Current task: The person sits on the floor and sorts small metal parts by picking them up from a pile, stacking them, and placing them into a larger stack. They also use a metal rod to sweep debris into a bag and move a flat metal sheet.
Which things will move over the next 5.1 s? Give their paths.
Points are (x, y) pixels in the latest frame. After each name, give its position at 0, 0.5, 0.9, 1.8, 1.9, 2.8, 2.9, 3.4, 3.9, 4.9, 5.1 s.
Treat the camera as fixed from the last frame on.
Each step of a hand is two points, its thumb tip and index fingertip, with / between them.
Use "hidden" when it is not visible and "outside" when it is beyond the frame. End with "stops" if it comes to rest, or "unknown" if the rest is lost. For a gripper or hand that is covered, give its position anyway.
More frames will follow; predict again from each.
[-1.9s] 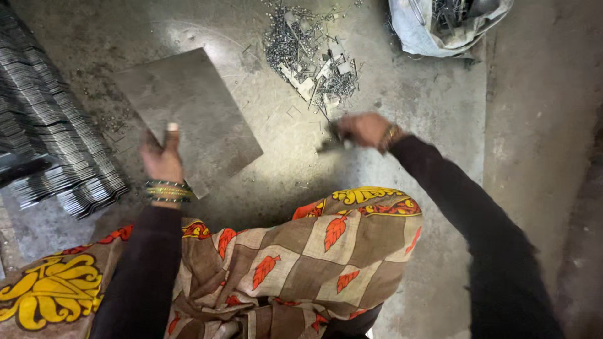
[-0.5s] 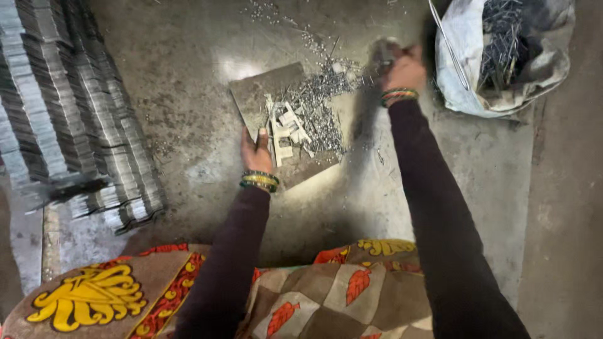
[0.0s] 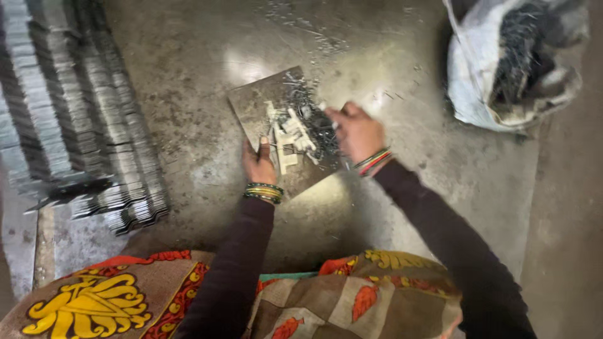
flat rectangular metal sheet: (285, 130) (279, 129) (282, 139) (274, 154) (276, 150) (328, 153) (398, 131) (349, 118) (211, 174) (248, 151) (246, 155)
small metal scraper piece: (326, 121) (293, 8) (314, 122) (298, 158) (328, 134) (530, 177) (569, 188) (458, 161) (316, 158) (280, 128) (286, 155)
heap of metal scraps and shavings: (301, 124) (298, 126) (296, 130) (287, 141) (290, 139) (323, 119) (378, 99) hidden hidden hidden hidden
left hand: (265, 138)/(251, 131) (264, 149)/(255, 144) (269, 152)/(256, 147) (257, 157)/(246, 148) (255, 157)/(245, 148) (287, 133)/(285, 123) (334, 99)/(339, 88) (290, 96)/(279, 84) (185, 168)/(165, 160) (243, 161)/(222, 156) (241, 164)/(224, 157)
right hand: (342, 126)/(329, 109) (314, 2)/outside (323, 132)/(316, 118) (310, 169)/(307, 144) (333, 147)/(328, 125) (523, 179)/(550, 160) (566, 200)/(593, 186) (474, 183)/(476, 172) (338, 153)/(324, 153) (289, 148)/(290, 131) (304, 168)/(297, 156)

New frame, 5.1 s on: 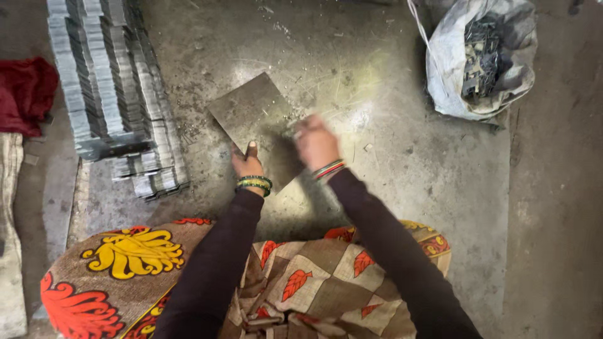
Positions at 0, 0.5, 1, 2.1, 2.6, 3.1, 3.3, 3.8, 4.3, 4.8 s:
flat rectangular metal sheet: (260, 130) (261, 129) (314, 112) (463, 241) stops
small metal scraper piece: (295, 130) (293, 115) (412, 114) hidden hidden hidden hidden hidden hidden hidden
white woven scrap sack: (481, 58) (481, 58) (481, 58) (508, 93) (483, 93) (431, 171) (417, 172) (447, 134) (446, 82) (491, 49)
left hand: (254, 144)/(239, 139) (249, 143)/(229, 136) (287, 109)/(268, 100) unknown
right hand: (310, 141)/(304, 131) (299, 133)/(305, 117) (399, 121)/(412, 101) (521, 108)/(548, 119) (533, 138)/(536, 131) (453, 230)/(473, 226) (429, 224)/(450, 225) (509, 180)/(521, 175) (559, 82)/(587, 69) (577, 70)/(591, 65)

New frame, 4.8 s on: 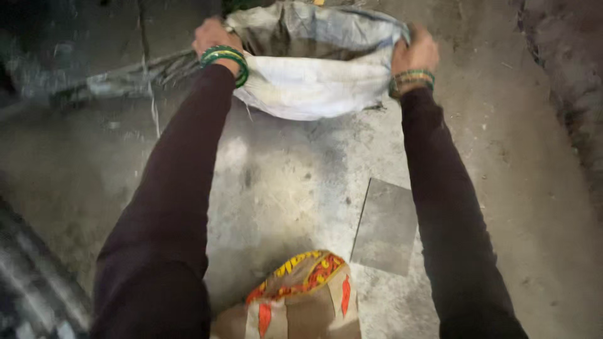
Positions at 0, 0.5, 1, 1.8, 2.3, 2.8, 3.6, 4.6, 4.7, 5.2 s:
white woven scrap sack: (316, 61) (336, 50) (294, 58) (257, 52) stops
long thin metal rod: (149, 75) (149, 75) (149, 75) outside outside outside outside outside outside outside
left hand: (228, 35)/(215, 27) (273, 26)/(263, 1) (155, 237)/(145, 217) (140, 297)/(115, 284) (141, 282)/(114, 267) (155, 284)/(123, 263) (142, 272)/(116, 255) (136, 271)/(116, 257) (131, 271)/(110, 255) (134, 264)/(113, 249)
right hand: (396, 41)/(405, 30) (399, 86)/(415, 68) (311, 127)/(313, 108) (196, 267)/(178, 271) (81, 63)/(94, 60) (60, 6)/outside (36, 20)/outside (208, 275)/(206, 245) (182, 232)/(177, 211) outside

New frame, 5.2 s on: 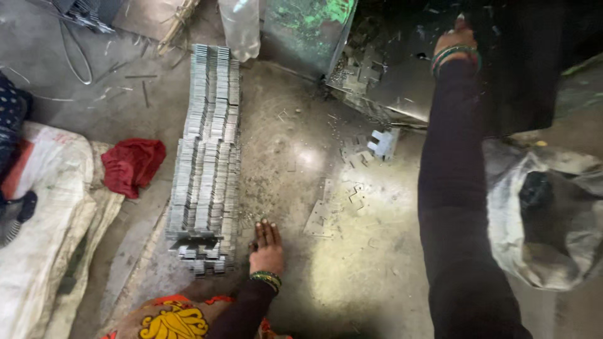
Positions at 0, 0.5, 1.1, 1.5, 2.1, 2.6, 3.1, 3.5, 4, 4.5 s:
long thin metal rod: (461, 19) (405, 153) (401, 133) (398, 119) (388, 215) (430, 87) (389, 250) (424, 209) (462, 120) (415, 294)
pile of notched metal plates: (353, 179) (353, 179) (353, 179) (353, 179) (360, 152) (357, 154) (344, 184) (357, 175) (351, 178) (351, 178)
left hand: (276, 245)/(272, 222) (277, 245)/(274, 223) (281, 239)/(277, 215) (274, 230)/(272, 210) (276, 234)/(274, 214) (276, 233)/(274, 213) (268, 232)/(266, 214) (269, 236)/(266, 217) (268, 234)/(265, 216) (267, 240)/(265, 219)
right hand: (442, 37)/(452, 31) (374, 278)/(385, 254) (410, 3)/(413, 3) (401, 186)/(404, 161) outside/(396, 326) (420, 112)/(427, 95) outside outside (443, 180)/(448, 162) outside

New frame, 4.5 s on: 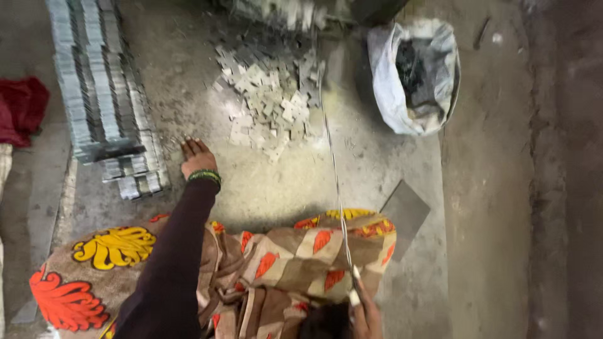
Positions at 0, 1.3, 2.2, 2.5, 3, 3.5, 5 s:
long thin metal rod: (332, 155) hidden (303, 141) (323, 114) (333, 166) (323, 177) (374, 68)
left hand: (202, 160)/(196, 141) (220, 157)/(208, 130) (208, 165)/(201, 149) (247, 208)/(246, 192) (242, 210)/(246, 198) (244, 215)/(248, 204) (258, 184)/(259, 175)
right hand: (351, 289)/(353, 267) outside (353, 273)/(352, 251) (341, 232)/(343, 212) (339, 283)/(343, 260) (334, 311)/(335, 288) (328, 104)/(325, 99)

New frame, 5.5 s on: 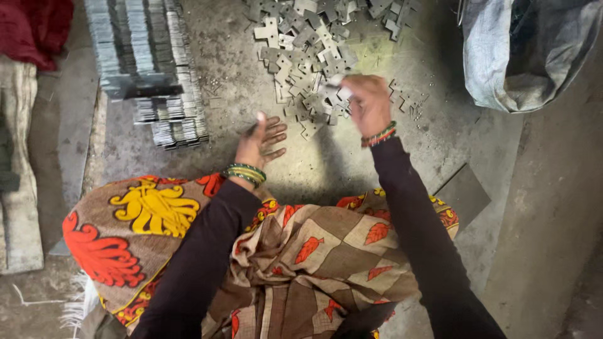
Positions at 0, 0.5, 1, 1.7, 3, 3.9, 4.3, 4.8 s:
small stack of notched metal plates: (336, 89) (266, 132) (256, 129) (252, 131) (242, 132) (240, 129) (255, 137) (268, 152)
left hand: (260, 118)/(279, 123) (237, 109)/(271, 112) (223, 112)/(279, 107) (241, 109)/(264, 110) (222, 117)/(247, 111) (246, 122)/(254, 123) (241, 121)/(262, 123) (258, 142)/(264, 138)
right hand: (354, 96)/(342, 81) (335, 116)/(329, 100) (326, 126)/(325, 109) (300, 105)/(298, 88) (267, 72)/(261, 30) (272, 45)/(270, 19) (301, 124)/(286, 104) (278, 168)/(275, 143)

